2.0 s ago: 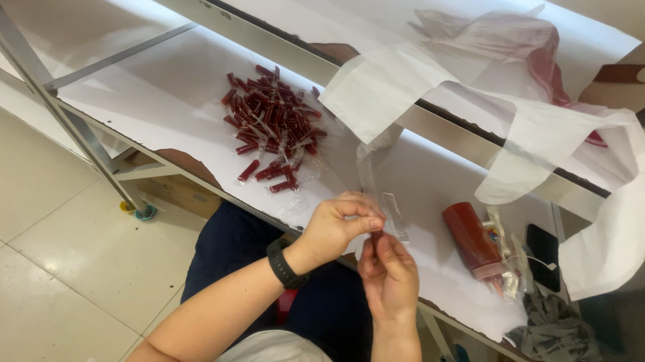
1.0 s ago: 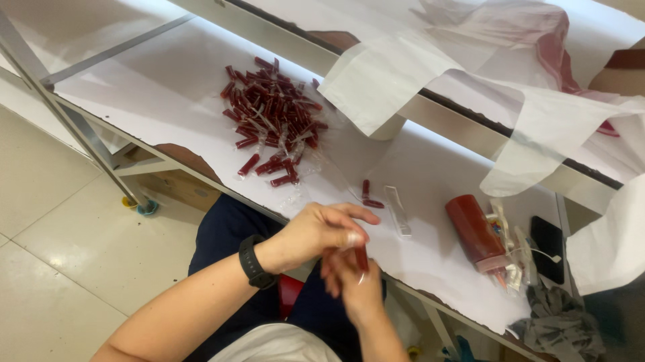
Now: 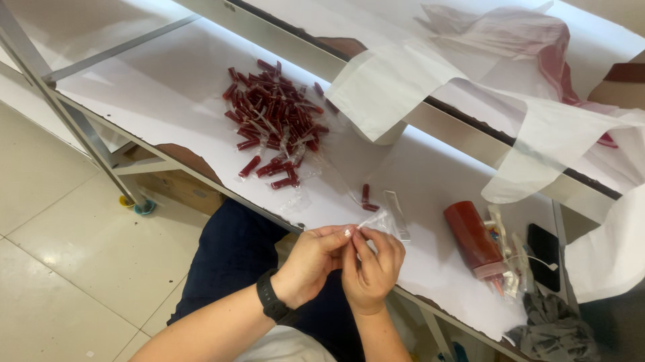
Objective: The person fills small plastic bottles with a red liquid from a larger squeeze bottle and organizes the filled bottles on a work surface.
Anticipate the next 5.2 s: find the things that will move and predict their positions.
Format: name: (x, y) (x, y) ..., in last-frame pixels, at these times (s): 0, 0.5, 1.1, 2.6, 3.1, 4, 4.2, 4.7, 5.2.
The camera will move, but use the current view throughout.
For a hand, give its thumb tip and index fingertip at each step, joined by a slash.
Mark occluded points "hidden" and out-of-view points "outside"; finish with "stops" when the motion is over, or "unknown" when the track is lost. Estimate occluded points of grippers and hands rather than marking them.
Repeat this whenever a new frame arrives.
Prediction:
clear plastic sachet of red liquid: (341, 251) (350, 266) (358, 253) (336, 263) (333, 259) (356, 228) (361, 244) (340, 252) (352, 258)
left hand: (346, 230)/(360, 234) (354, 239)/(357, 248) (362, 237)/(361, 234) (348, 267)/(352, 254) (366, 231)/(371, 227) (356, 221)/(360, 211) (358, 218)/(355, 210) (359, 226)/(371, 227) (370, 258)/(372, 257)
right hand: (348, 237)/(356, 230) (362, 248)/(361, 248) (367, 252)/(368, 247) (414, 242)/(412, 243) (380, 236)/(371, 234) (365, 230)/(368, 227) (369, 229)/(369, 224) (389, 234)/(384, 229) (413, 234)/(408, 231)

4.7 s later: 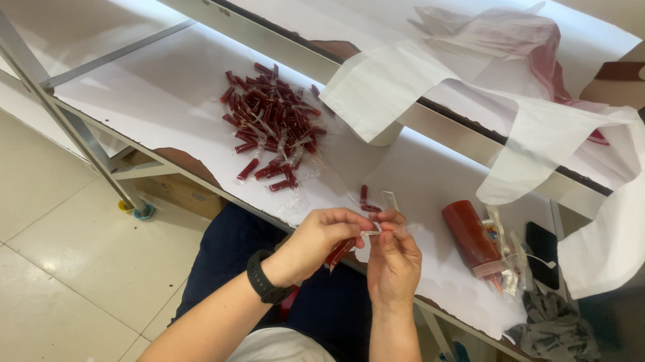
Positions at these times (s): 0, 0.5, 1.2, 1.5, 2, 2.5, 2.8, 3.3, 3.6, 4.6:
clear plastic sachet of red liquid: (338, 252) (350, 258) (351, 249) (348, 233) (358, 196) hidden hidden hidden (354, 193) (354, 193)
clear plastic sachet of red liquid: (279, 185) (279, 185) (279, 185) (279, 185) (279, 185) (279, 185) (281, 186) (312, 227) (351, 258) (383, 269)
left hand: (357, 226)/(369, 227) (367, 257)/(370, 256) (317, 228)/(316, 211) (299, 228)/(304, 215) (292, 232)/(299, 223) (288, 233)/(294, 222) (274, 209)/(280, 198) (336, 201)/(347, 194) (349, 218)/(371, 223) (379, 245)/(388, 256)
right hand: (386, 234)/(382, 229) (410, 234)/(405, 231) (338, 191)/(341, 190) (357, 179)/(354, 177) (387, 152)/(390, 157) (309, 164)/(327, 177) (311, 165)/(313, 169) (355, 166)/(353, 164) (384, 183)/(380, 181) (417, 191)/(409, 191)

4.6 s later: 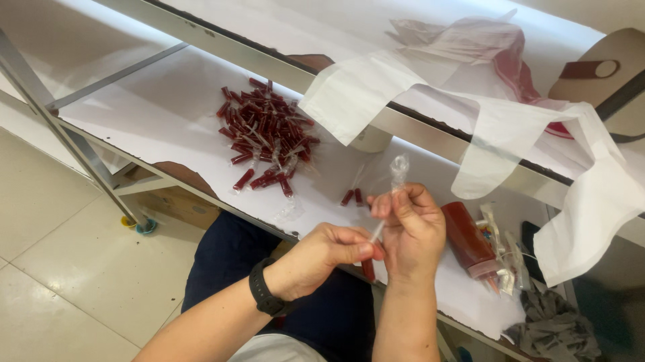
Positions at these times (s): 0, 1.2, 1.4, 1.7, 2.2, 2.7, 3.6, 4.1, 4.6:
clear plastic sachet of red liquid: (368, 267) (330, 241) (327, 249) (335, 250) (302, 249) (312, 244) (331, 243) (327, 243) (335, 245)
left hand: (367, 246)/(377, 257) (338, 222)/(344, 227) (329, 248)/(325, 248) (331, 236)/(336, 236) (316, 248)/(321, 248) (325, 221)/(334, 231) (337, 239)/(335, 243) (334, 236)/(337, 234) (340, 235)/(338, 232)
right hand: (402, 193)/(394, 194) (343, 246)/(350, 231) (342, 253)/(335, 233) (316, 260)/(307, 257) (381, 253)/(383, 245) (317, 237)/(332, 227) (345, 238)/(341, 236) (339, 238)/(340, 233) (349, 240)/(340, 241)

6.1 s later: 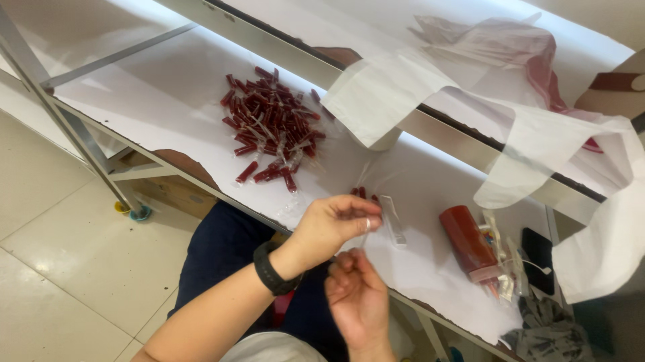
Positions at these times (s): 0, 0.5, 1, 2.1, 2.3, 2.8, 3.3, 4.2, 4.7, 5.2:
clear plastic sachet of red liquid: (351, 255) (332, 246) (343, 244) (345, 261) (350, 276) (365, 210) stops
clear plastic sachet of red liquid: hidden hidden hidden hidden hidden hidden (283, 169) (357, 241) (358, 236) (369, 227)
left hand: (369, 222)/(373, 211) (351, 216)/(355, 213) (353, 230)/(358, 212) (361, 253)/(363, 252) (369, 274)/(367, 275) (316, 198)/(318, 186) (290, 150)/(294, 150) (364, 219)/(375, 228) (357, 213)/(368, 223) (356, 210)/(365, 211)
right hand: (373, 252)/(366, 253) (352, 238)/(367, 225) (361, 238)/(359, 239) (387, 246)/(382, 243) (408, 250)/(405, 250) (398, 164)/(409, 153) (350, 182)/(352, 171) (384, 184)/(382, 187) (401, 201)/(375, 207) (370, 231)/(360, 213)

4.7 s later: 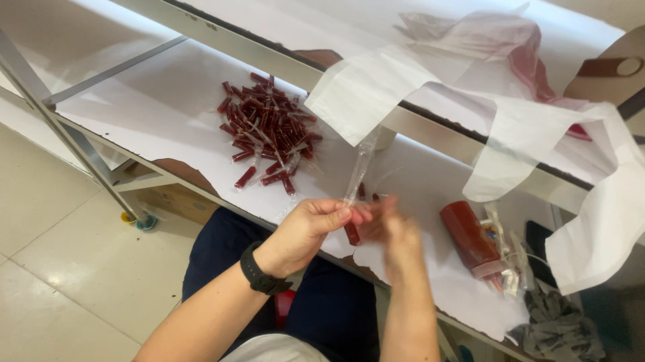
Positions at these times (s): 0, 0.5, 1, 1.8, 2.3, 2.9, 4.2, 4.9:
clear plastic sachet of red liquid: (352, 233) (364, 224) (352, 242) (336, 251) (322, 290) (316, 241) (325, 256) (334, 257)
left hand: (350, 211)/(361, 221) (351, 208)/(359, 208) (355, 222)/(361, 221) (330, 250)/(329, 249) (338, 270)/(342, 271) (318, 221)/(328, 223) (332, 231)/(330, 230) (343, 251)/(332, 254)
right hand: (394, 198)/(370, 205) (364, 229)/(355, 211) (374, 232)/(346, 233) (346, 251)/(340, 231) (366, 243)/(366, 241) (386, 244)/(393, 228) (336, 252)/(331, 252) (386, 260)/(374, 264)

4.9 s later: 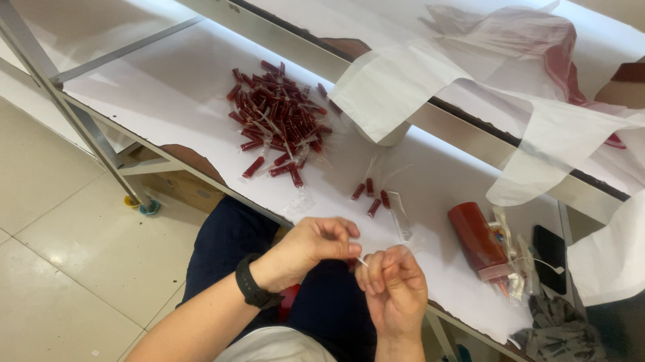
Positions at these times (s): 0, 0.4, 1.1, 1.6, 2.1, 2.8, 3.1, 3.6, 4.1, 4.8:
clear plastic sachet of red liquid: (346, 256) (341, 277) (375, 232) (350, 250) (336, 246) (347, 247) (333, 260) (344, 274) (383, 211) hidden
left hand: (355, 251)/(344, 253) (357, 282)/(342, 277) (371, 225)/(376, 217) (362, 221)/(366, 216) (355, 225)/(362, 205) (355, 227)/(361, 226) (357, 234)/(361, 233) (363, 266)/(362, 268) (295, 167)/(294, 162) (342, 192)/(351, 194)
right hand: (399, 263)/(387, 266) (422, 265)/(411, 265) (366, 252)/(358, 250) (361, 237)/(374, 229) (362, 235)/(360, 235) (367, 233)/(363, 234) (388, 238)/(382, 234) (419, 230)/(416, 228) (412, 186)/(428, 171) (349, 183)/(344, 179)

